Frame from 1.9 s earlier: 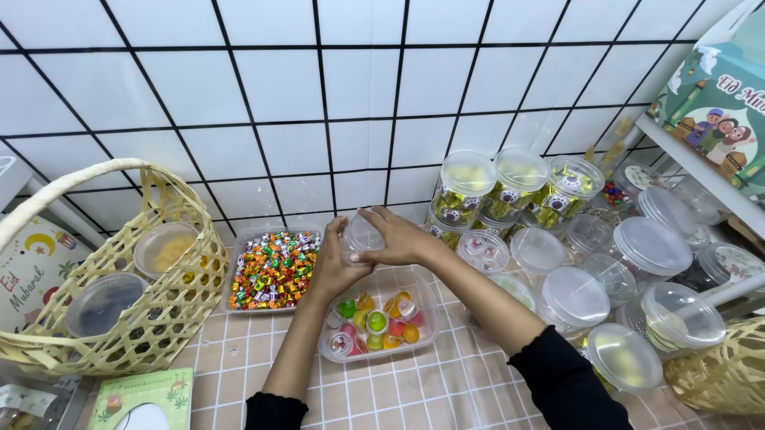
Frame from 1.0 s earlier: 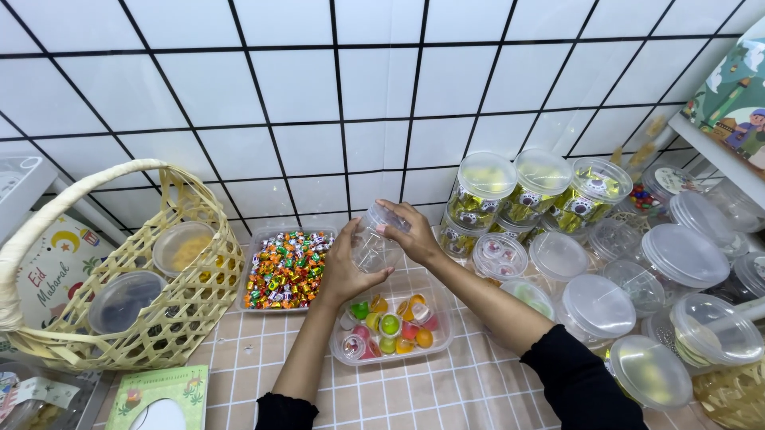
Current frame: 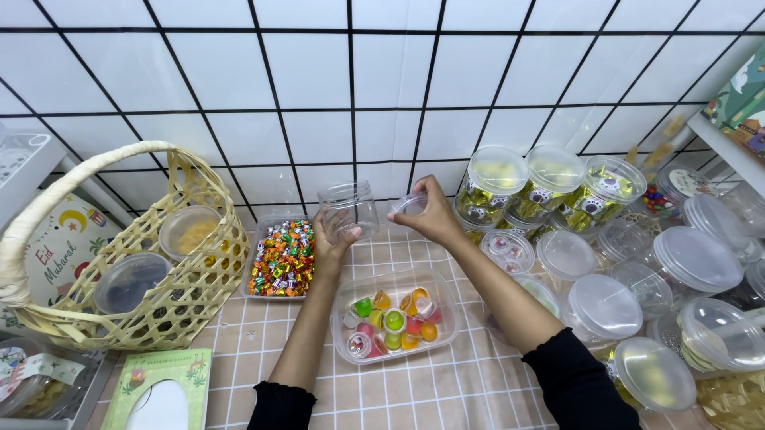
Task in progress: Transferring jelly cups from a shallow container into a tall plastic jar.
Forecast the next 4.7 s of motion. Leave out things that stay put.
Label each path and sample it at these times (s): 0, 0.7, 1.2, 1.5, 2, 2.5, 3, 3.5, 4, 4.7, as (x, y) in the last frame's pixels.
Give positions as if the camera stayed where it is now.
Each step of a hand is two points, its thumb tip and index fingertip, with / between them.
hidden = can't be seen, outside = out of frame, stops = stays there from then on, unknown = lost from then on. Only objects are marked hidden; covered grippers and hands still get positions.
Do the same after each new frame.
tall clear plastic jar: (348, 211) (345, 214) (352, 218) (353, 218) (352, 220) (354, 220) (373, 226) (383, 248) (379, 238) (364, 221)
clear round jar lid: (408, 207) (418, 239) hidden hidden hidden hidden hidden hidden hidden hidden
shallow clear container of jelly cups: (394, 317) (394, 317) (405, 278) stops
orange jelly cup: (381, 300) (381, 300) (381, 300) (381, 300) (390, 269) (392, 268) (397, 204) (384, 244) (383, 250) (353, 226)
left hand: (360, 231)/(327, 207) (357, 234)/(327, 213) (376, 241)/(319, 207) (378, 244)/(328, 209) (375, 247)/(326, 213) (376, 248)/(329, 214) (389, 261)/(352, 210) (399, 279)/(383, 217) (395, 268)/(371, 213) (386, 252)/(344, 211)
right hand: (394, 220)/(416, 192) (400, 279)/(402, 276) (416, 246)/(413, 237) (386, 269)/(393, 254) (394, 283)/(381, 267) (401, 280)/(385, 263) (393, 219)/(391, 191) (378, 251)/(378, 243) (387, 230)/(383, 234) (419, 280)/(411, 269)

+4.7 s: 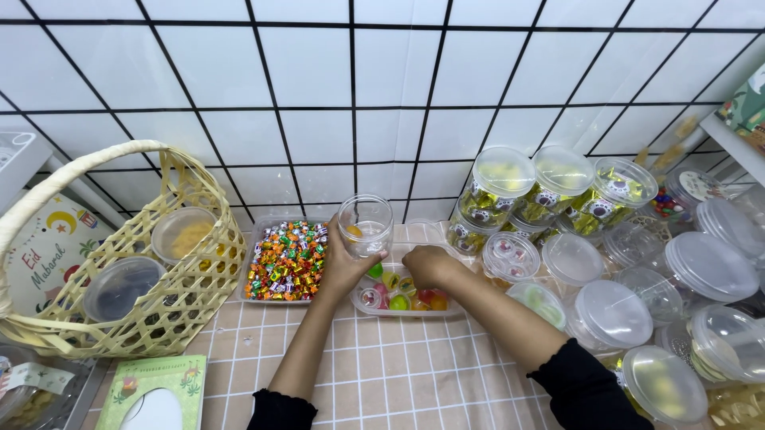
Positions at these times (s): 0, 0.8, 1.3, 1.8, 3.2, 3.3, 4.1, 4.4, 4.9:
tall clear plastic jar: (365, 226) (387, 231) (382, 229) (378, 219) stops
orange jelly cup: (354, 232) (384, 244) (353, 227) (346, 215) (335, 223) (334, 225) (341, 224) (337, 220) (345, 218)
orange jelly cup: hidden (435, 204) (381, 225) (379, 236) (372, 236) (372, 237) (380, 241) (376, 237) (378, 236)
orange jelly cup: (433, 269) (433, 269) (433, 269) (433, 269) hidden hidden (384, 216) (376, 215) (377, 214)
left hand: (387, 258)/(344, 215) (400, 266)/(365, 214) (407, 262)/(372, 210) (395, 247)/(353, 206) (393, 248)/(350, 211) (395, 248)/(350, 212) (400, 254)/(362, 211) (398, 248)/(356, 208) (397, 247)/(355, 207)
right hand: (421, 286)/(412, 273) (423, 207)/(419, 194) (379, 235)/(370, 218) (418, 234)/(431, 244) (429, 274)/(431, 269) (427, 285)/(421, 273) (402, 214)/(396, 218) (415, 287)/(409, 294) (413, 308)/(404, 296)

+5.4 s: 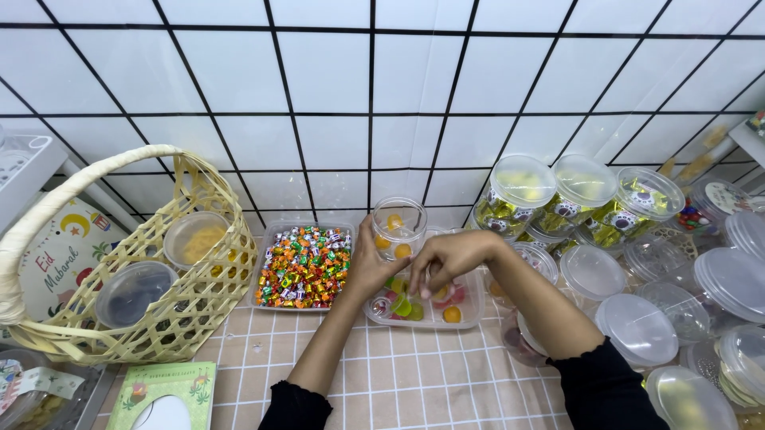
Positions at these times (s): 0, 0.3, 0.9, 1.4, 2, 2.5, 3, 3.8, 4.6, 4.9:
tall clear plastic jar: (398, 228) (408, 241) (405, 245) (407, 246) (406, 247) (408, 248) (405, 235) stops
orange jelly cup: (439, 293) (417, 223) (407, 256) (403, 257) hidden hidden (416, 240) hidden hidden hidden
orange jelly cup: (451, 314) (451, 314) (451, 314) (451, 314) (451, 314) (451, 314) (451, 316) (416, 235) (401, 238) (402, 238)
left hand: (414, 261)/(374, 217) (422, 279)/(393, 225) (418, 279)/(399, 225) (421, 284)/(401, 227) (420, 285)/(403, 226) (422, 283)/(405, 225) (416, 269)/(383, 219) stops
right hand: (425, 294)/(411, 293) (416, 237)/(409, 218) (412, 260)/(407, 257) (413, 263)/(399, 259) (409, 260)/(406, 258) (411, 260)/(410, 267) (454, 311)/(451, 312) (421, 228)/(422, 218) (402, 240)/(399, 245) (420, 234)/(421, 236)

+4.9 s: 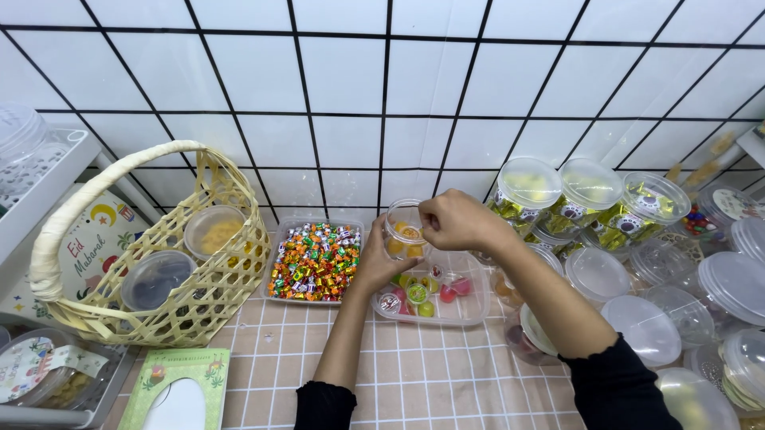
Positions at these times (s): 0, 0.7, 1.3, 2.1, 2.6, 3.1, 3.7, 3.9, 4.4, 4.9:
pink jelly cup: (447, 294) (437, 253) (427, 215) (409, 232) (409, 231) (409, 232) (408, 233) (409, 233) hidden hidden
pink jelly cup: (461, 285) (461, 285) (461, 285) (461, 285) (461, 285) (461, 285) (451, 285) (448, 285) (410, 227) (400, 227)
right hand: (427, 231)/(428, 233) (458, 311)/(449, 300) (425, 224)/(419, 217) (406, 229)/(402, 232) (410, 228)/(403, 230) (419, 213)/(421, 217) (451, 274)/(445, 272) (454, 282)/(450, 275) (420, 216)/(413, 217) (403, 221)/(397, 216)

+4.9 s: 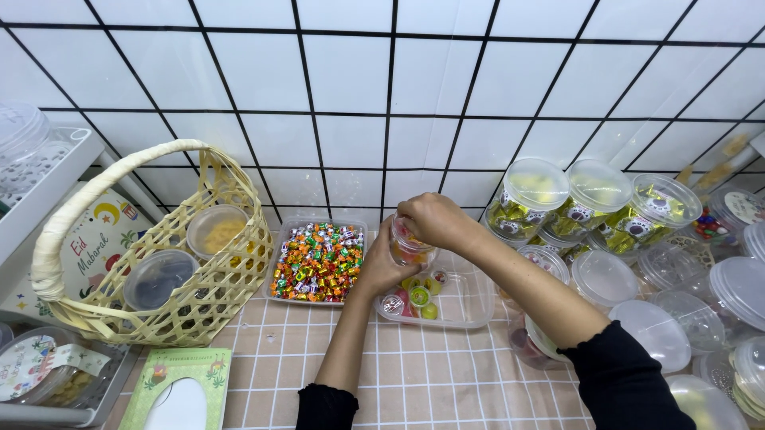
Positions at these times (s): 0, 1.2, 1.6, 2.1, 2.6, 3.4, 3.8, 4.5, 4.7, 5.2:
tall clear plastic jar: (412, 241) (412, 230) (408, 231) (407, 232) (416, 237) (401, 228) stops
pink jelly cup: hidden (435, 298) (415, 222) (410, 220) (409, 226) (385, 223) (386, 224) hidden hidden hidden
pink jelly cup: hidden hidden (403, 296) (403, 296) (403, 296) (412, 294) (417, 293) (400, 223) stops
left hand: (427, 271)/(401, 217) (423, 262)/(390, 215) (423, 263)/(390, 217) (427, 265)/(387, 211) (429, 272)/(392, 211) (422, 254)/(377, 212) (422, 255)/(379, 213) stops
right hand: (407, 223)/(401, 217) (443, 283)/(439, 285) (424, 211)/(421, 211) (437, 214)/(439, 206) (433, 212)/(419, 203) (412, 304)/(412, 298) (417, 303)/(408, 294) (409, 215)/(397, 207) (414, 214)/(400, 213) (410, 210)/(401, 213)

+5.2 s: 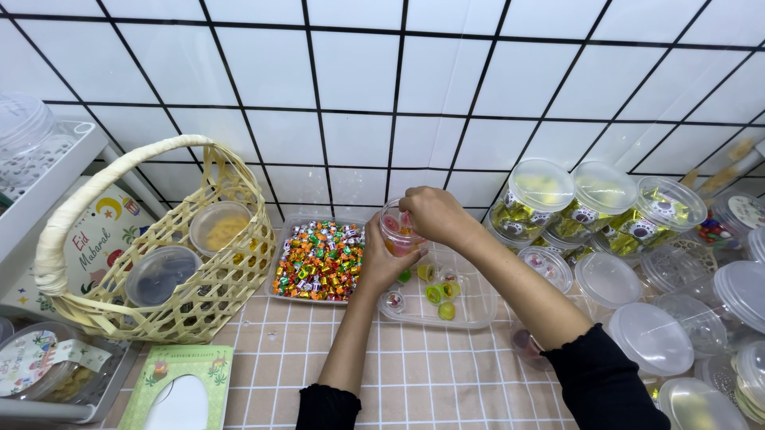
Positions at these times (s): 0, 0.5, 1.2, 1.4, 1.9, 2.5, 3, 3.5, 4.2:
tall clear plastic jar: (400, 228) (400, 225) (415, 233) stops
pink jelly cup: hidden (386, 222) (403, 227) (403, 228) (402, 228) (402, 229) hidden hidden hidden
pink jelly cup: (404, 220) (403, 214) (421, 221) hidden hidden hidden hidden hidden hidden
yellow jelly cup: (424, 272) (426, 272) (439, 233) (427, 237) (420, 240) (420, 238) (416, 234) (415, 237) hidden
left hand: (427, 257)/(386, 214) (422, 248)/(378, 211) (432, 266)/(398, 217) (433, 271)/(402, 218) stops
right hand: (413, 209)/(403, 212) (440, 271)/(428, 269) (444, 224)/(439, 222) (428, 226)/(426, 222) (426, 240)/(426, 232) (421, 234)/(420, 233) (421, 233)/(420, 235) (414, 234)/(401, 231) (411, 237)/(405, 240)

